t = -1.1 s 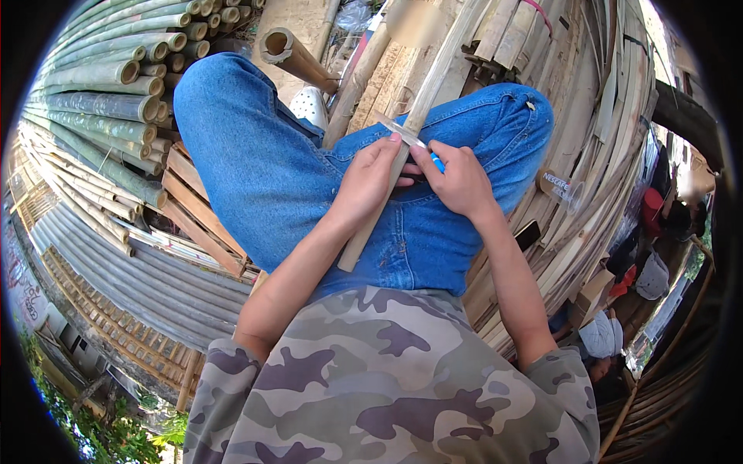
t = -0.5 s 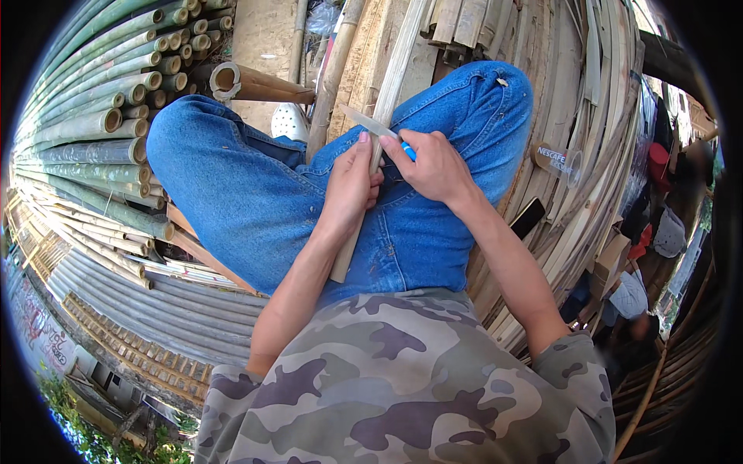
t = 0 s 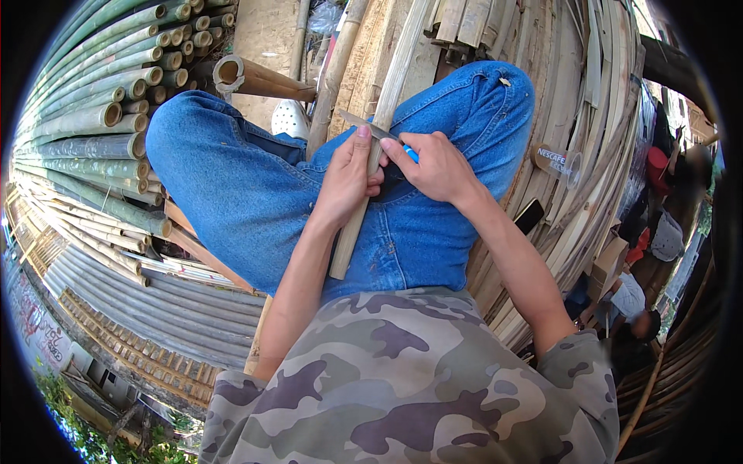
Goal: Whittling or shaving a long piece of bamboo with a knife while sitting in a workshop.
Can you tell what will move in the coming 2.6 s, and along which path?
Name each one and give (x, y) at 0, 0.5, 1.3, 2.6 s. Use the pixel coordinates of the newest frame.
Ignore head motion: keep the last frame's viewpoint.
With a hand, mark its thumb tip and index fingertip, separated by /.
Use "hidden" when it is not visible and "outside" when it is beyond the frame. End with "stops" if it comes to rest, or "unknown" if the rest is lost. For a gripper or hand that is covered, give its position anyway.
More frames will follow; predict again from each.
long pale bamboo strip: (383, 110) (384, 114) (383, 107) (338, 129)
knife with blue handle: (381, 133) (381, 132) (380, 127) (442, 79)
left hand: (362, 123)/(388, 149) (367, 123)/(388, 154) (364, 122)/(385, 147) (329, 158)/(346, 159)
right hand: (386, 142)/(412, 164) (385, 142)/(411, 160) (386, 136)/(407, 154) (395, 107)/(414, 107)

